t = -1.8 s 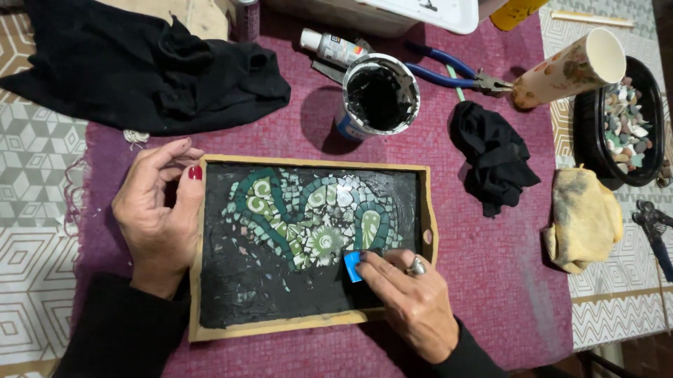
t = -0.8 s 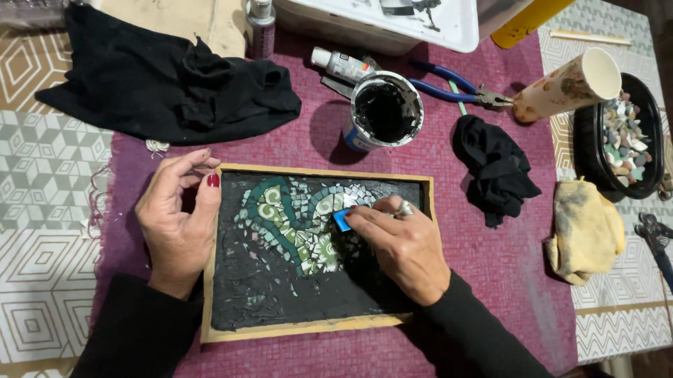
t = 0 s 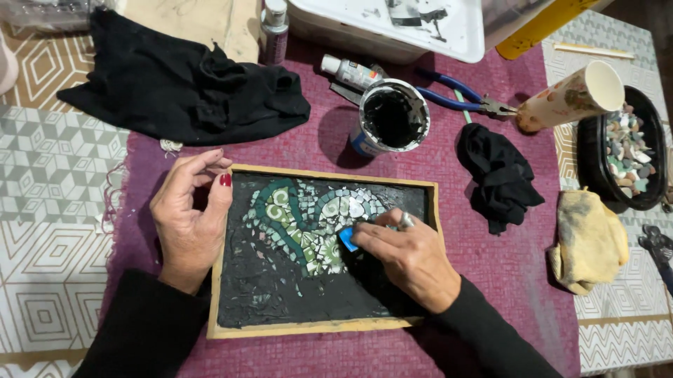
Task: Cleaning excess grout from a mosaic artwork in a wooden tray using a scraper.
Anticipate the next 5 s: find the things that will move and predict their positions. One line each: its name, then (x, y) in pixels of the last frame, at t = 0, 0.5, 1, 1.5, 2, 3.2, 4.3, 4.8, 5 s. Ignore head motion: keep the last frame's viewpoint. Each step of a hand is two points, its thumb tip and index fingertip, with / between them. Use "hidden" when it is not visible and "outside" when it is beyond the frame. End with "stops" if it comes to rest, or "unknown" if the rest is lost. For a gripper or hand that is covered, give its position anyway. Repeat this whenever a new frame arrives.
blue plastic scraper card: (348, 237) (358, 238) (357, 246) (356, 254) (361, 278) (347, 255) (381, 240) (471, 172) (438, 141)
left hand: (228, 172)/(221, 151) (228, 171)/(221, 151) (229, 172)/(223, 152) (227, 178)/(221, 154) (227, 179)/(221, 154) (224, 179)/(218, 156) (229, 180)/(222, 145) (361, 183)/(339, 88) (375, 169)/(366, 62)
right hand: (374, 239)/(355, 240) (383, 238)/(362, 236) (379, 244)/(358, 243) (376, 260)/(363, 250) (375, 302)/(366, 276) (370, 259)/(353, 250) (391, 249)/(379, 229) (481, 188)/(479, 179) (448, 150)/(437, 148)

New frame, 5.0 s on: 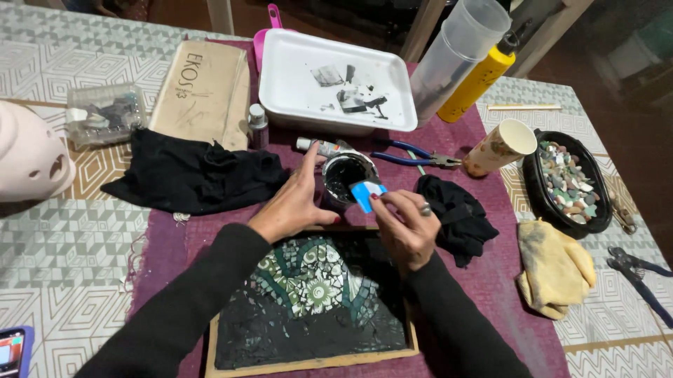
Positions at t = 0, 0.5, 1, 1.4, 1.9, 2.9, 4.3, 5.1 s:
blue plastic scraper card: (367, 195) (355, 197) (365, 206) (371, 208) (393, 189) (429, 186) (546, 283) (568, 338)
wooden tray with mosaic: (313, 297) (313, 297) (313, 297) (313, 297) (313, 297) (313, 297) (395, 322) (438, 310)
left hand: (334, 224)/(315, 144) (338, 205)/(323, 125) (338, 204)/(323, 123) (339, 204)/(326, 124) (338, 204)/(325, 128) (308, 209)/(313, 135) (298, 309)/(287, 322) (442, 279)/(445, 270)
right hand: (375, 201)/(368, 201) (374, 205)/(362, 200) (384, 219)/(370, 211) (406, 212)/(391, 192) (412, 192)/(397, 190) (438, 197)/(439, 200) (545, 288)/(515, 263) (563, 351)/(563, 335)

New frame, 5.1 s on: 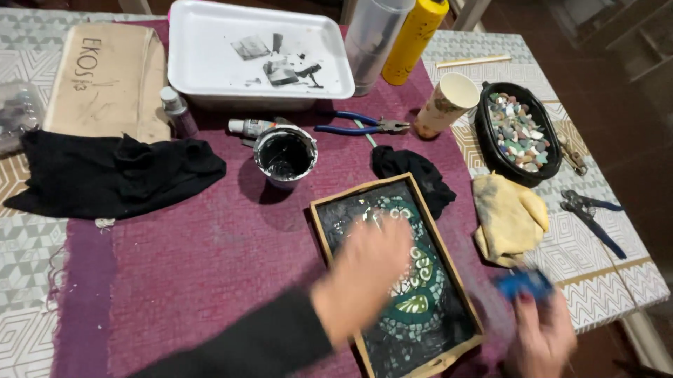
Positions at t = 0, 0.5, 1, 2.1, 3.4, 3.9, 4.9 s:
blue plastic scraper card: (523, 285) (373, 157) (419, 148) (328, 242) (210, 269) (215, 262) (226, 259)
wooden tray with mosaic: (394, 278) (404, 285) (374, 279) (271, 283) stops
right hand: (518, 298)/(518, 282) (372, 163)/(375, 161) (430, 160)/(416, 147) (354, 251)/(332, 221) (227, 277)/(217, 276) (235, 271)/(223, 263) (240, 263)/(232, 260)

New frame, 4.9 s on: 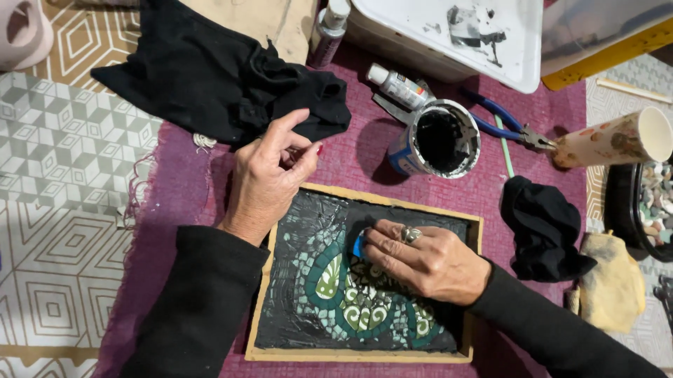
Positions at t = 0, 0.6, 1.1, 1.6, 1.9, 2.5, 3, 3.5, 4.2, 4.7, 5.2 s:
blue plastic scraper card: (360, 245) (351, 226) (355, 234) (356, 231) (353, 222) (355, 238) (362, 223) (351, 226) (363, 223) (349, 230) (350, 248)
right hand: (379, 258)/(364, 247) (372, 246)/(356, 221) (372, 243)/(361, 235) (373, 238)/(363, 231) (369, 237)/(359, 215) (374, 257)/(360, 236) (378, 239)/(370, 213) (364, 252)/(350, 222) (381, 237)/(368, 214) (364, 251)/(349, 226) (369, 272)/(353, 249)

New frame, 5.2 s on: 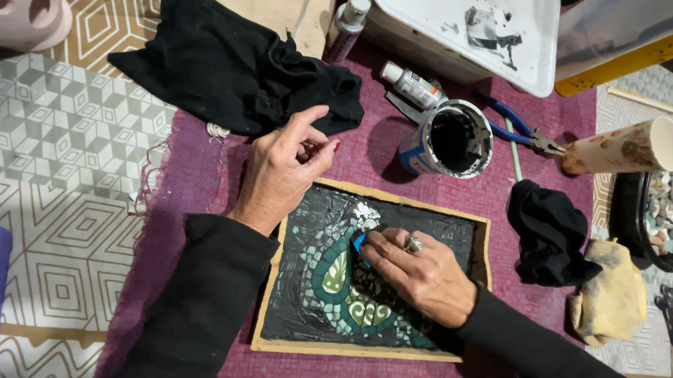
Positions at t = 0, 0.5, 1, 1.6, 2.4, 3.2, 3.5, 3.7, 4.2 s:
blue plastic scraper card: (360, 243) (367, 243) (363, 245) (384, 264) (371, 260) (459, 252) (543, 174) (494, 174) (490, 195)
left hand: (330, 147)/(325, 114) (328, 146)/(325, 113) (332, 144)/(327, 113) (327, 147)/(325, 113) (329, 147)/(328, 113) (379, 172)/(401, 112) (427, 192)/(444, 80) (429, 179)/(451, 73) (432, 175)/(455, 66)
right hand: (378, 268)/(363, 244) (387, 256)/(373, 239) (382, 252)/(367, 242) (404, 283)/(389, 262) (393, 281)/(379, 261) (474, 257)/(460, 244) (547, 197)/(551, 187) (509, 190)/(498, 182) (517, 217)/(492, 203)

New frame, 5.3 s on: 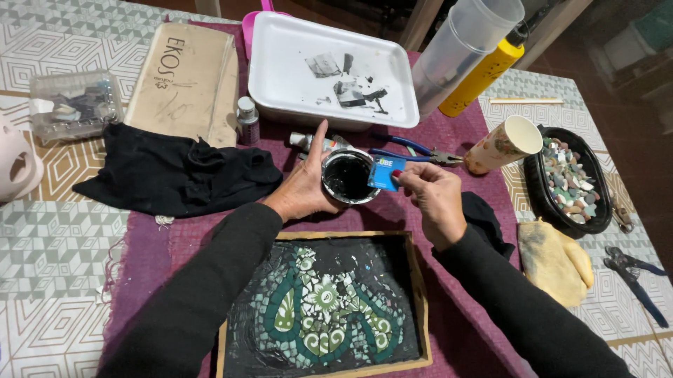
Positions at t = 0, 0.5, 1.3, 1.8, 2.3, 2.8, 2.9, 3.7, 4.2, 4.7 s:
blue plastic scraper card: (386, 173) (434, 164) (382, 249) (307, 254) (309, 265) (315, 273) (308, 262) (309, 275) (299, 272) (310, 267)
left hand: (339, 207)/(323, 122) (342, 207)/(317, 120) (289, 208)/(296, 140) (229, 219)/(223, 191) (235, 222)/(229, 198) (239, 225)/(225, 196) (239, 225)/(226, 196) (240, 226)/(227, 196) stops
right hand: (398, 176)/(399, 174) (441, 169)/(449, 167) (397, 264)/(385, 243) (326, 264)/(318, 256) (322, 268)/(316, 265) (327, 270)/(321, 268) (324, 264)/(315, 259) (323, 273)/(315, 273) (311, 269)/(302, 268) (323, 265)/(313, 266)

